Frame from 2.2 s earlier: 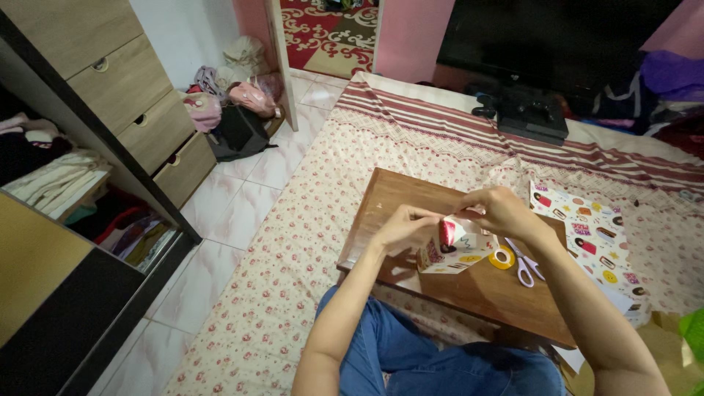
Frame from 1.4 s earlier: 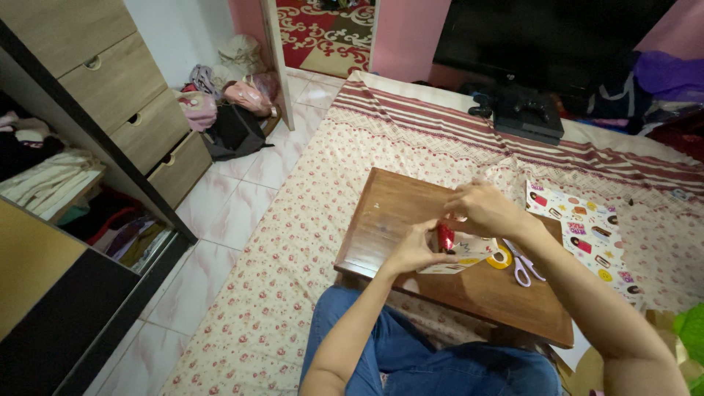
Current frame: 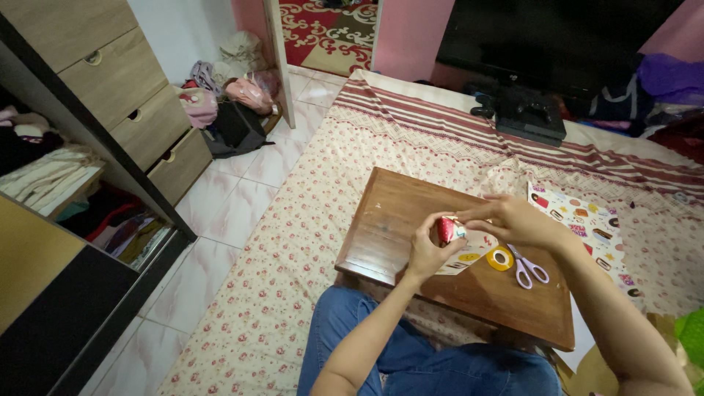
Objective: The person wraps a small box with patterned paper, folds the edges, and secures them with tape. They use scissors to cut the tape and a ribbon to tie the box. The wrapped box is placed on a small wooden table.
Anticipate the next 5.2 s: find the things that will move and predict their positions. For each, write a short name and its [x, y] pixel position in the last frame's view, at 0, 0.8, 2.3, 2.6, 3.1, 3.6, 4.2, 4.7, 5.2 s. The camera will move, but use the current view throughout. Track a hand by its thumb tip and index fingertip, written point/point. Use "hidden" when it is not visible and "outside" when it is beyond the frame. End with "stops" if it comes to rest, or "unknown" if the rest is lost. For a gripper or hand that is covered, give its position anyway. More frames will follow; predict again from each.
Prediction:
yellow tape roll: [499, 259] [499, 259] [499, 259] [499, 259] [499, 259] [504, 259] [527, 302] [523, 305] [515, 312]
left hand: [465, 240]/[452, 215] [458, 239]/[460, 231] [462, 248]/[465, 237] [469, 252]/[474, 232] [468, 249]/[474, 230] [474, 250]/[477, 226] [519, 291]/[522, 278] [506, 298]/[511, 287] [524, 319]/[525, 294]
right hand: [469, 230]/[459, 221] [474, 244]/[470, 225] [475, 253]/[479, 234] [480, 256]/[487, 235] [500, 272]/[525, 246] [492, 266]/[512, 250] [517, 320]/[538, 288] [526, 327]/[546, 303] [509, 323]/[520, 302]

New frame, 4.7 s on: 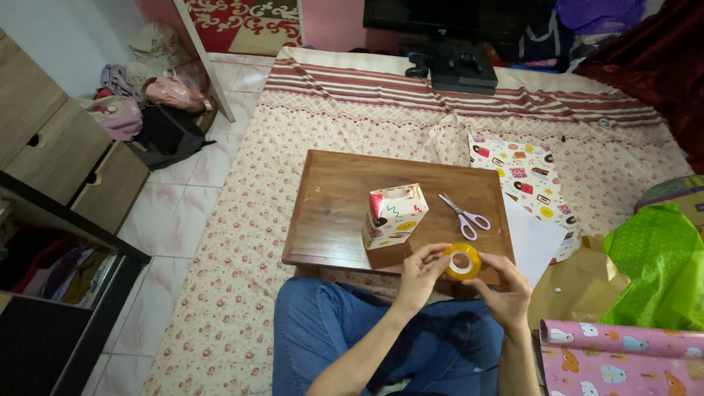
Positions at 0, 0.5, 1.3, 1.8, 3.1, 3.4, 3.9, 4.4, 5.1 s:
yellow tape roll: [461, 262] [450, 272] [444, 262] [445, 268] [451, 255] [454, 256] [455, 258] [457, 260] [456, 272]
lilac-handled scissors: [465, 218] [465, 218] [465, 218] [465, 218] [512, 263] [502, 275] [492, 274] [502, 276] [473, 238]
left hand: [446, 259]/[450, 247] [458, 277]/[454, 254] [439, 252]/[440, 247] [448, 259]/[444, 243] [456, 262]/[464, 236] [459, 264]/[467, 238] [460, 266]/[469, 240] [462, 268]/[469, 236] [476, 261]/[450, 209]
right hand: [467, 281]/[481, 256] [452, 282]/[458, 260] [443, 268]/[458, 239] [446, 267]/[459, 239] [523, 281]/[516, 278] [519, 287]/[503, 285] [505, 283]/[500, 286] [517, 287]/[510, 291] [491, 232]/[483, 223]

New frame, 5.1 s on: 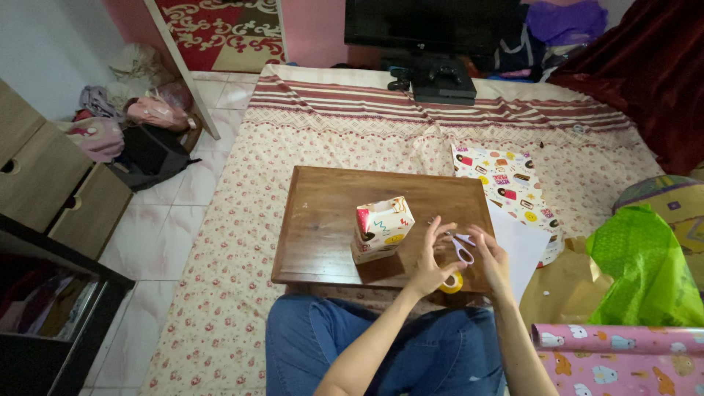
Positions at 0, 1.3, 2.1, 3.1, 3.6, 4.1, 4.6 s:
left hand: [466, 267]/[438, 217] [387, 219]/[375, 198] [387, 228]/[378, 211] [377, 224]/[362, 193] [377, 223]/[380, 218] [377, 223]/[370, 213] [382, 229]/[369, 218]
right hand: [479, 237]/[470, 229] [392, 216]/[405, 170] [397, 222]/[412, 177] [397, 220]/[397, 163] [399, 222]/[401, 163] [411, 199]/[404, 171] [402, 198]/[385, 199]

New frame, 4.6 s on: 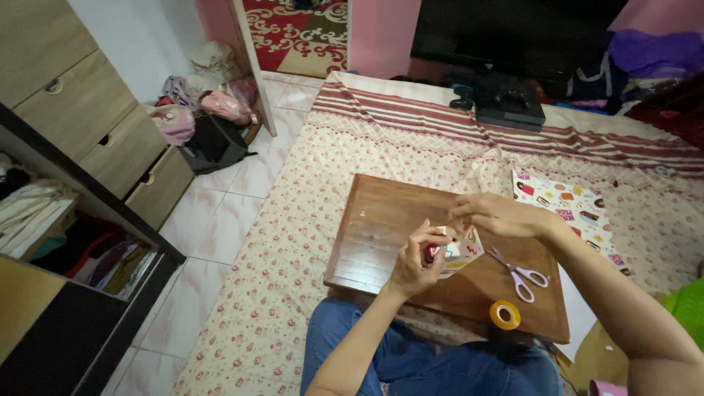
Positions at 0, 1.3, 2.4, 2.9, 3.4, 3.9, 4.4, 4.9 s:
box wrapped in patterned paper: [454, 250] [454, 252] [450, 247] [448, 247] [446, 233] [430, 246] [437, 253] [438, 255]
left hand: [445, 249]/[435, 236] [447, 252]/[428, 240] [447, 247]/[424, 233] [447, 252]/[413, 221] [418, 274]/[374, 240] [432, 258]/[405, 223] [432, 258]/[422, 240] [424, 258]/[419, 248]
right hand: [472, 221]/[452, 219] [465, 229]/[461, 241] [450, 236]/[446, 211] [465, 269]/[472, 199] [473, 242]/[467, 234] [421, 296]/[409, 287] [462, 261]/[467, 252] [452, 276]/[456, 252]

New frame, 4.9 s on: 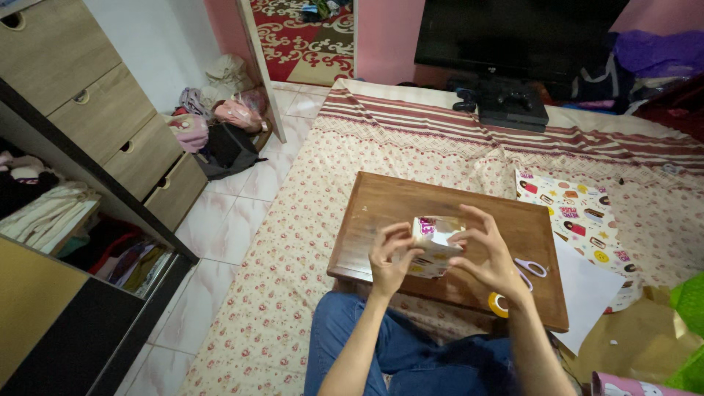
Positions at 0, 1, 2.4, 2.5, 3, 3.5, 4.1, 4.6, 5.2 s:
box wrapped in patterned paper: [435, 245] [433, 249] [444, 248] [445, 248] [435, 254] [436, 252] [436, 252] [439, 256] [436, 263]
left hand: [422, 249]/[416, 239] [431, 249]/[426, 240] [453, 248]/[453, 240] [454, 243]/[454, 237] [440, 235]/[437, 230] [422, 244]/[415, 237] [421, 244]/[420, 244] [432, 250]/[430, 251] [431, 262]/[427, 259]
right hand: [448, 265]/[452, 241] [437, 242]/[457, 229] [458, 249]/[454, 246] [455, 250]/[453, 245] [473, 250]/[473, 245] [461, 254]/[461, 254] [463, 254]/[463, 255] [460, 255]/[469, 243] [444, 255]/[444, 251]

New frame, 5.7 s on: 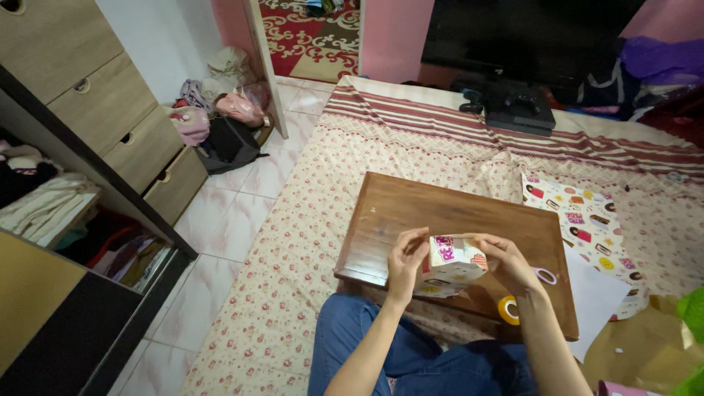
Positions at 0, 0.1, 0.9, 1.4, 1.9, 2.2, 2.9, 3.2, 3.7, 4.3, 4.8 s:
left hand: [431, 249]/[431, 239] [433, 243]/[438, 239] [459, 244]/[461, 236] [470, 243]/[469, 229] [474, 241]/[467, 234] [467, 232]/[468, 230] [467, 236]/[467, 227] [469, 233]/[466, 226] [471, 230]/[470, 228] [434, 239]/[440, 238] [437, 241]/[440, 236]
right hand: [480, 243]/[465, 238] [479, 243]/[468, 242] [479, 245]/[474, 243] [480, 244]/[475, 237] [478, 242]/[473, 236] [477, 247]/[476, 237] [478, 238]/[477, 228] [476, 237]/[479, 231] [479, 241]/[480, 215] [465, 243]/[463, 230] [444, 233]/[441, 229]

